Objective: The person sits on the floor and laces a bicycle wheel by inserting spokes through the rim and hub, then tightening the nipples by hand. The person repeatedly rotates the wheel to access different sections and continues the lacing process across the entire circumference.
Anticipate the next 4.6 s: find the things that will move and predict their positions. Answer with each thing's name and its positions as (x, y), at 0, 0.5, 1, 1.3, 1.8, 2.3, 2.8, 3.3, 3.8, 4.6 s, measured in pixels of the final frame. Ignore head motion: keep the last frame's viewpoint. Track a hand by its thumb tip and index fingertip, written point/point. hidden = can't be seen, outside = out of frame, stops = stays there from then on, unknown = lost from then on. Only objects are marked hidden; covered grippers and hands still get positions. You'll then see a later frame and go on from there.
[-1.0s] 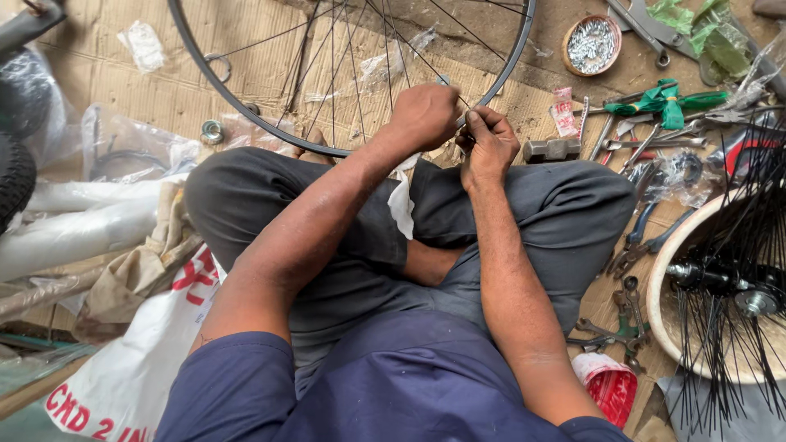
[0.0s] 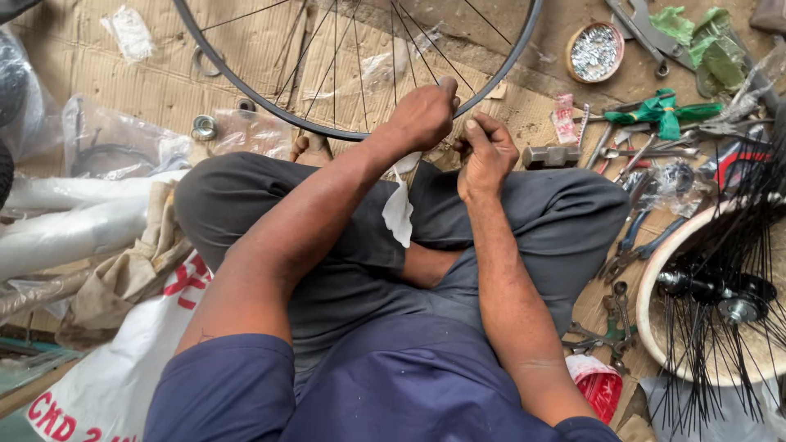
bicycle wheel with dark rim and spokes: (357, 47) (339, 52) (343, 56) (348, 58) (359, 63) (350, 55) (352, 49) (349, 53) (348, 53) (367, 55)
left hand: (455, 102)/(447, 98) (444, 91)/(438, 94) (448, 102)/(439, 105) (450, 100)/(441, 103) (449, 102)/(441, 103) (450, 104)/(442, 104) (456, 99)/(447, 103) (460, 95)/(446, 102) (457, 100)/(449, 102) unknown
right hand: (473, 123)/(477, 117) (458, 121)/(463, 116) (451, 121)/(458, 117) (451, 119)/(463, 115) (452, 117)/(466, 117) (454, 121)/(454, 117) (460, 119)/(459, 115) (462, 118)/(462, 112) (461, 119)/(464, 114) (474, 112)/(474, 101)

